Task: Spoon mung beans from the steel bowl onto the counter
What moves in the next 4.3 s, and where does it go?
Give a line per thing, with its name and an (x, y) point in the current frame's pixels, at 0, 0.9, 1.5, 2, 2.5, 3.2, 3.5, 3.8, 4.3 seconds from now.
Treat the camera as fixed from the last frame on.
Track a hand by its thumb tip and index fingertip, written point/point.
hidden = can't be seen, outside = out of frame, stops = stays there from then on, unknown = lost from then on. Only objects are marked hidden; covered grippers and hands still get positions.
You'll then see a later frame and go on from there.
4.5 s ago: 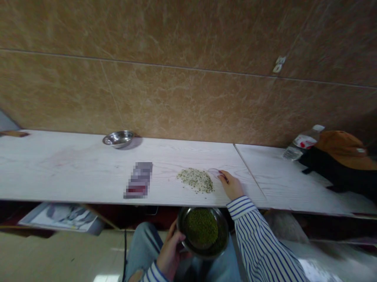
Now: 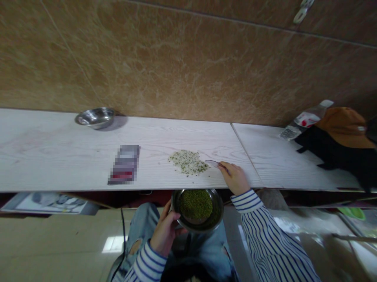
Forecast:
small knife-like metal utensil: (215, 164) (219, 175) (223, 182) (216, 184) (212, 181) (199, 188) (208, 179) (204, 170) (208, 163)
right hand: (221, 166)/(217, 164) (224, 180)/(220, 175) (230, 187)/(227, 183) (222, 191)/(218, 185) (217, 186)/(213, 182) (206, 193)/(201, 188) (214, 182)/(209, 180) (209, 171)/(205, 170) (213, 165)/(209, 163)

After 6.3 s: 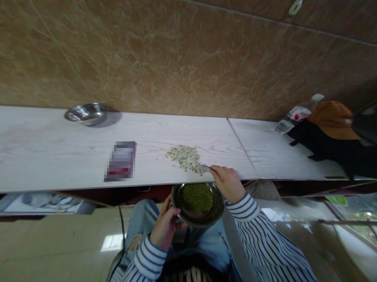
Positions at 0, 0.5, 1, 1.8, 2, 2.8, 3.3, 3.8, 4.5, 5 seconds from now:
small knife-like metal utensil: (207, 168) (212, 173) (202, 167) (198, 166) (202, 164) (208, 164) (217, 167) (217, 172) (219, 182) (210, 179)
right hand: (212, 171)/(208, 169) (217, 176)/(213, 173) (207, 168)/(203, 166) (203, 168)/(200, 165) (208, 165)/(204, 163) (214, 168)/(211, 165) (223, 171)/(220, 168) (223, 177)/(219, 172) (225, 187)/(221, 182) (216, 185)/(212, 180)

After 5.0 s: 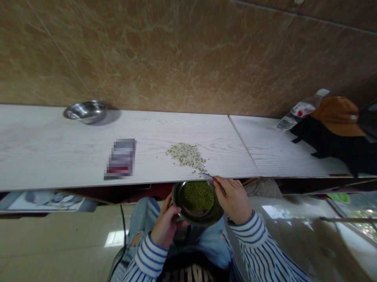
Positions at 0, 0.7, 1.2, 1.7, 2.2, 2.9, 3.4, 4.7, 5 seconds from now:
steel bowl of mung beans: (198, 203) (192, 201) (192, 201) (182, 200) (196, 202) (197, 202) (200, 203) stops
small knife-like metal utensil: (211, 177) (203, 171) (196, 175) (189, 183) (206, 168) (214, 155) (213, 166) (212, 174) (216, 176)
left hand: (180, 208)/(176, 192) (175, 206)/(171, 190) (175, 206)/(172, 191) (165, 206)/(162, 190) (178, 206)/(174, 190) (179, 205)/(174, 189) (181, 207)/(178, 191) stops
right hand: (217, 183)/(212, 178) (209, 177)/(205, 172) (202, 180)/(198, 175) (197, 188)/(191, 186) (214, 169)/(208, 168) (220, 157)/(217, 154) (219, 169)/(216, 166) (219, 179)/(214, 174) (224, 181)/(219, 177)

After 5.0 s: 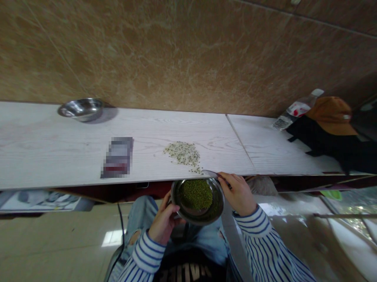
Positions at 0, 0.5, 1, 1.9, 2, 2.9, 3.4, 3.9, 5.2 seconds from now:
steel bowl of mung beans: (197, 201) (198, 201) (197, 201) (196, 201) (195, 201) (193, 201) (192, 201) (191, 203) (182, 211)
small knife-like metal utensil: (214, 174) (218, 174) (213, 175) (205, 171) (205, 171) (197, 170) (195, 179) (201, 176) (225, 176)
left hand: (179, 206)/(176, 190) (180, 207)/(176, 191) (180, 206)/(176, 191) (178, 206)/(174, 189) (178, 206)/(174, 189) (175, 206)/(171, 190) (175, 205)/(172, 188) (172, 212)/(169, 190) (160, 219)/(159, 201)
right hand: (221, 179)/(216, 175) (225, 179)/(220, 175) (219, 180)/(214, 175) (212, 176)/(207, 172) (211, 176)/(206, 172) (204, 173)/(200, 169) (201, 183)/(196, 179) (209, 180)/(204, 177) (232, 181)/(228, 175)

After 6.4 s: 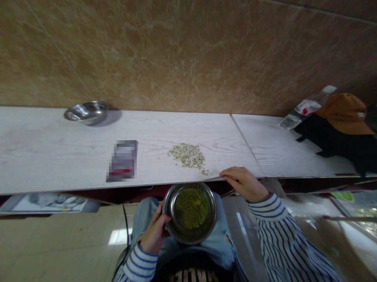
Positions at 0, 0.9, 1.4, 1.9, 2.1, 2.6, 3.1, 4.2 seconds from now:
small knife-like metal utensil: (217, 176) (194, 157) (197, 149) (200, 146) (206, 139) (199, 148) (197, 157) (197, 170)
right hand: (225, 176)/(219, 176) (200, 155)/(194, 156) (203, 150)/(199, 149) (205, 148)/(201, 146) (209, 143)/(206, 140) (204, 150)/(200, 148) (204, 160)/(199, 158) (206, 172)/(201, 171)

